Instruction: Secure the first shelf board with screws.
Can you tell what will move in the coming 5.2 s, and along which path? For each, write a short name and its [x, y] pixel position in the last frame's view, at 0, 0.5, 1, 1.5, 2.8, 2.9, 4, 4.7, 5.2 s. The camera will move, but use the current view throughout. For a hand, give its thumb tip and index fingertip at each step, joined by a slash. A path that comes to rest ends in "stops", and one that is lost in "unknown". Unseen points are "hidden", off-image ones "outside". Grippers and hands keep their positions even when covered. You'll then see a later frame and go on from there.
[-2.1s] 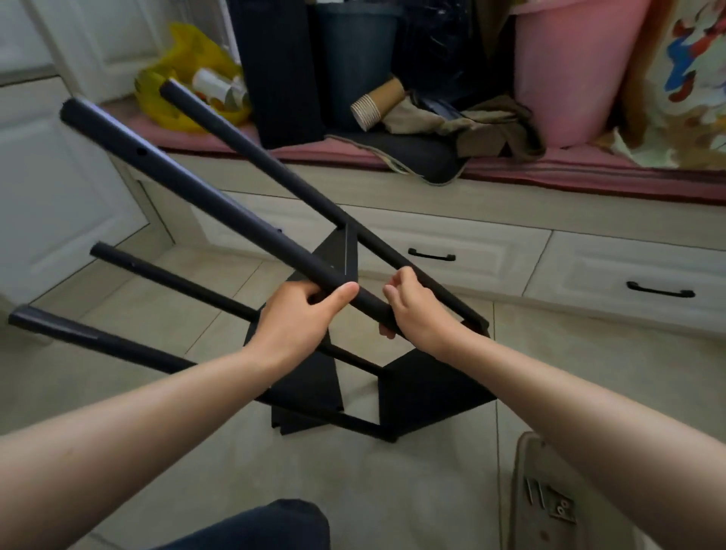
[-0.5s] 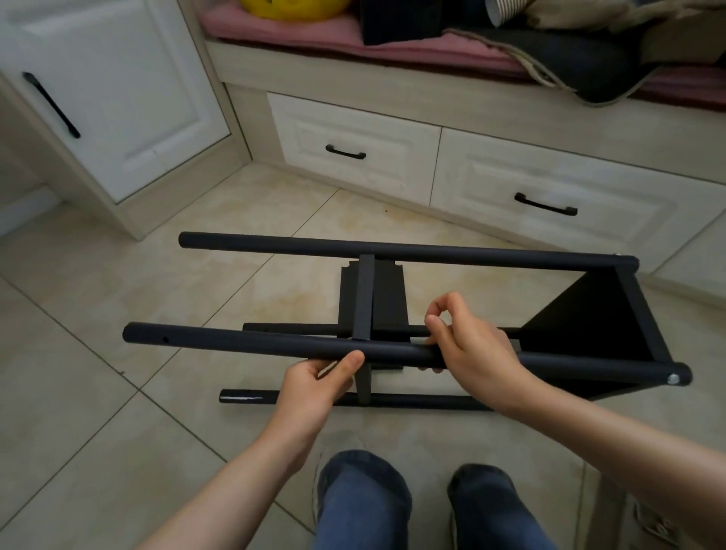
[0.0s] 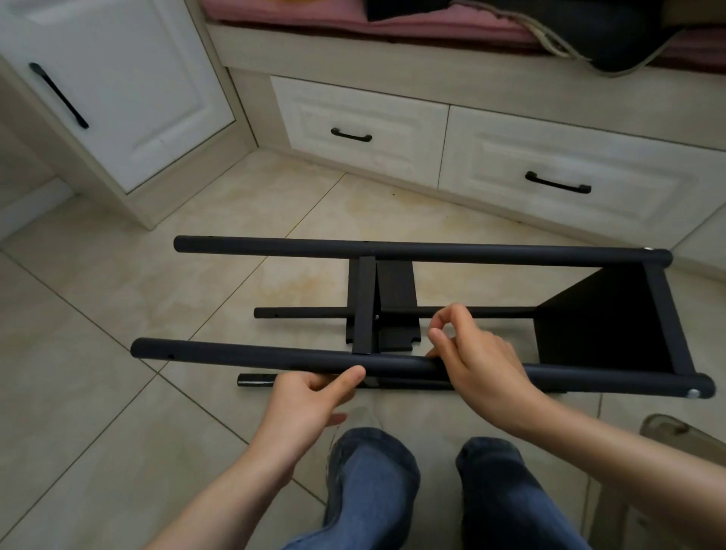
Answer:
black metal shelf rack: [368, 329] [370, 326] [370, 325] [371, 338] [368, 343] stops
left hand: [363, 370]/[361, 379] [368, 383]/[357, 283] [367, 380]/[366, 304] [366, 401]/[366, 326] [364, 411]/[365, 331] [364, 412]/[365, 332] [367, 410]/[364, 333] [365, 414]/[363, 337] [366, 417]/[365, 340]
right hand: [428, 329]/[430, 330] [427, 338]/[428, 340] [410, 353]/[413, 357] [377, 364]/[374, 364] [357, 377]/[364, 388] [360, 377]/[369, 389] [363, 381]/[369, 387] [363, 385]/[365, 390] [362, 386]/[365, 392]

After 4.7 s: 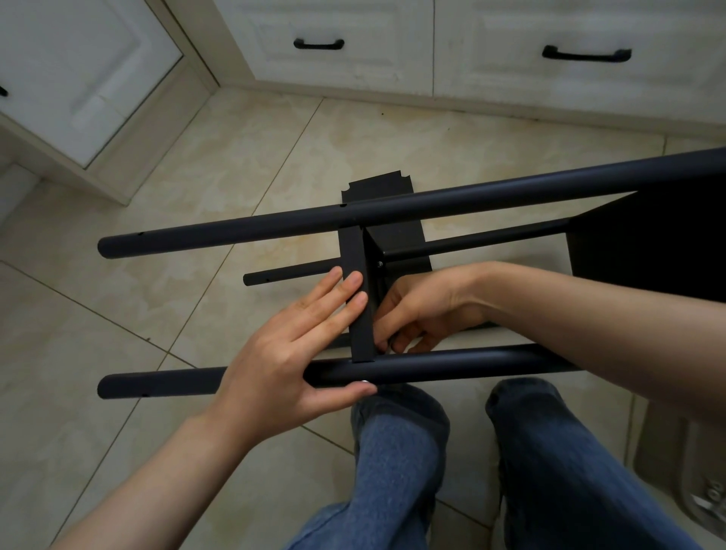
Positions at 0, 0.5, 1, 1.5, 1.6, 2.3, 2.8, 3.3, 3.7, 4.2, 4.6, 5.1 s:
black metal shelf rack: [365, 298] [366, 301] [367, 300] [367, 301] [367, 301] [368, 304] [366, 298] [366, 292] [366, 293] [365, 297] [362, 285] [361, 280]
left hand: [373, 381]/[357, 292] [374, 384]/[360, 296] [375, 381]/[360, 294] [377, 382]/[361, 295] [378, 383]/[361, 296] [378, 386]/[361, 301] [377, 380]/[362, 294] [376, 371]/[362, 283] [375, 373]/[360, 284] [377, 376]/[362, 287] [372, 350]/[359, 267] [364, 343]/[343, 296]
right hand: [368, 346]/[371, 352] [367, 347]/[371, 353] [368, 345]/[370, 353] [368, 344]/[372, 351] [367, 344]/[372, 351] [369, 347]/[365, 357] [365, 343]/[365, 352] [361, 330]/[369, 346] [367, 332]/[367, 344] [371, 340]/[367, 347] [368, 317]/[374, 330] [411, 330]/[395, 311]

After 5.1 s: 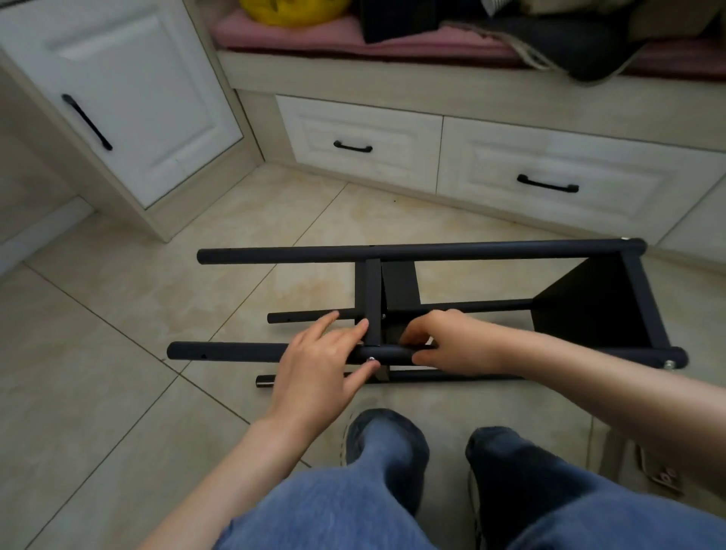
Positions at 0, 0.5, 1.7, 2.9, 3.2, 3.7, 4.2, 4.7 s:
black metal shelf rack: [375, 315] [375, 316] [386, 258] [574, 242] [639, 234] [675, 230] [634, 253] [624, 262]
left hand: [373, 362]/[360, 327] [317, 369]/[320, 384] [324, 185]/[317, 185] [627, 119]/[630, 90] [642, 120]/[643, 107] [586, 162]/[594, 141] [525, 228]/[523, 202] [558, 337]/[532, 338]
right hand: [409, 355]/[397, 343] [435, 358]/[416, 348] [470, 257]/[449, 257] [721, 205]/[722, 163] outside outside [713, 315]/outside outside

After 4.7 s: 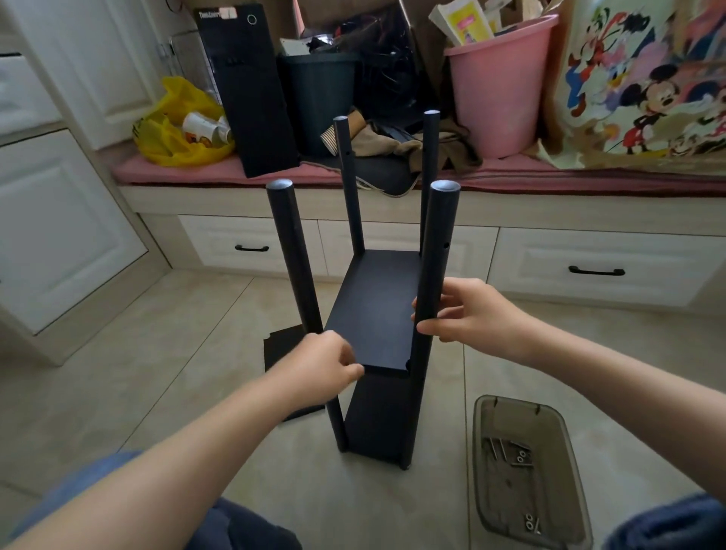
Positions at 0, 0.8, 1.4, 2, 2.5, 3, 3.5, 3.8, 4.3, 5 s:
translucent gray plastic bin: [528, 471] [528, 471] [528, 471] [519, 467] [465, 477] stops
left hand: [361, 363]/[353, 368] [420, 388]/[394, 334] [415, 379]/[391, 341] [415, 377]/[390, 341] [416, 376]/[390, 340] [415, 375]/[391, 342] [415, 377]/[391, 346] stops
right hand: [417, 326]/[412, 307] [412, 324]/[401, 302] [455, 355]/[457, 356] [465, 472]/[479, 456] [416, 458]/[431, 463] [449, 463]/[444, 463] [447, 473]/[442, 458] [453, 481]/[445, 460] [443, 426]/[442, 427] [426, 397]/[433, 394]

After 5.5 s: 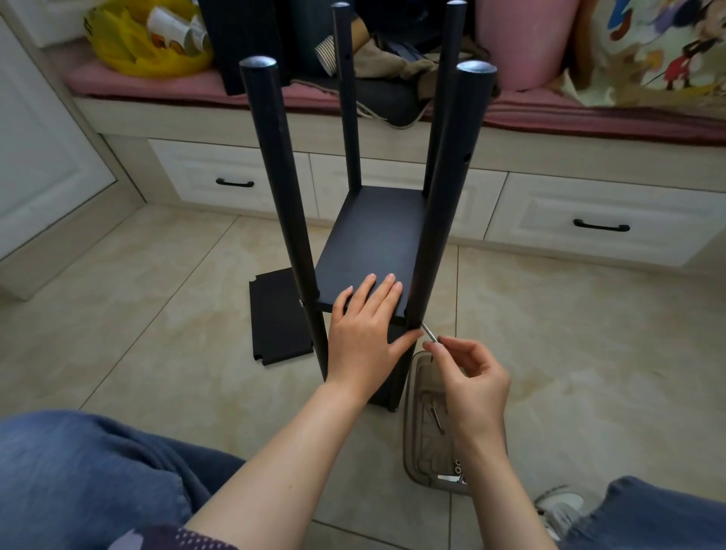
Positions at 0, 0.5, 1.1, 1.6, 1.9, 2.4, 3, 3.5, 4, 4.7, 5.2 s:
left hand: [418, 323]/[393, 282] [417, 324]/[392, 283] [413, 329]/[392, 282] [414, 328]/[392, 283] [415, 329]/[393, 283] [393, 320]/[396, 310] [393, 306]/[395, 305] [393, 307]/[398, 306] [390, 306]/[395, 303] stops
right hand: [432, 344]/[438, 340] [426, 340]/[432, 337] [423, 333]/[426, 327] [421, 331]/[422, 324] stops

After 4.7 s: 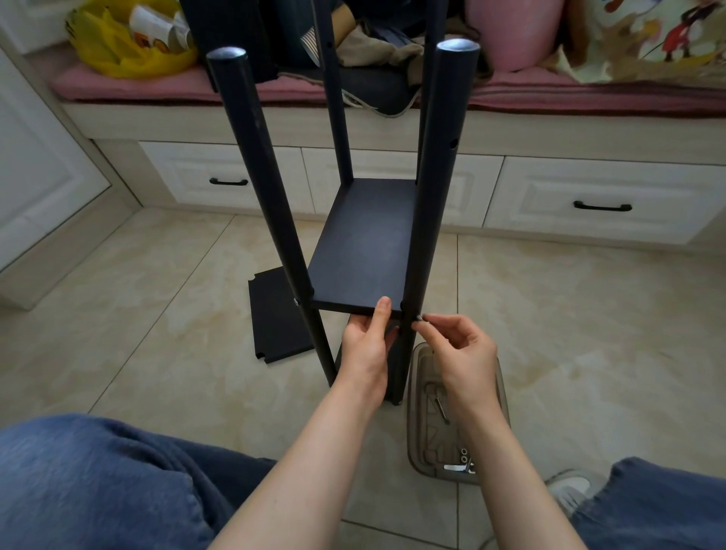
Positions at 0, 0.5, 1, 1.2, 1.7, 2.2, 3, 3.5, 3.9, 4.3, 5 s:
right hand: [419, 323]/[425, 317] [414, 324]/[421, 317] [421, 324]/[422, 318] [423, 319]/[421, 317] [426, 321]/[421, 318] [429, 319]/[424, 319] [427, 319]/[422, 320] [424, 317]/[427, 303] [422, 321]/[416, 294] [424, 324]/[417, 298] [420, 326]/[415, 303]

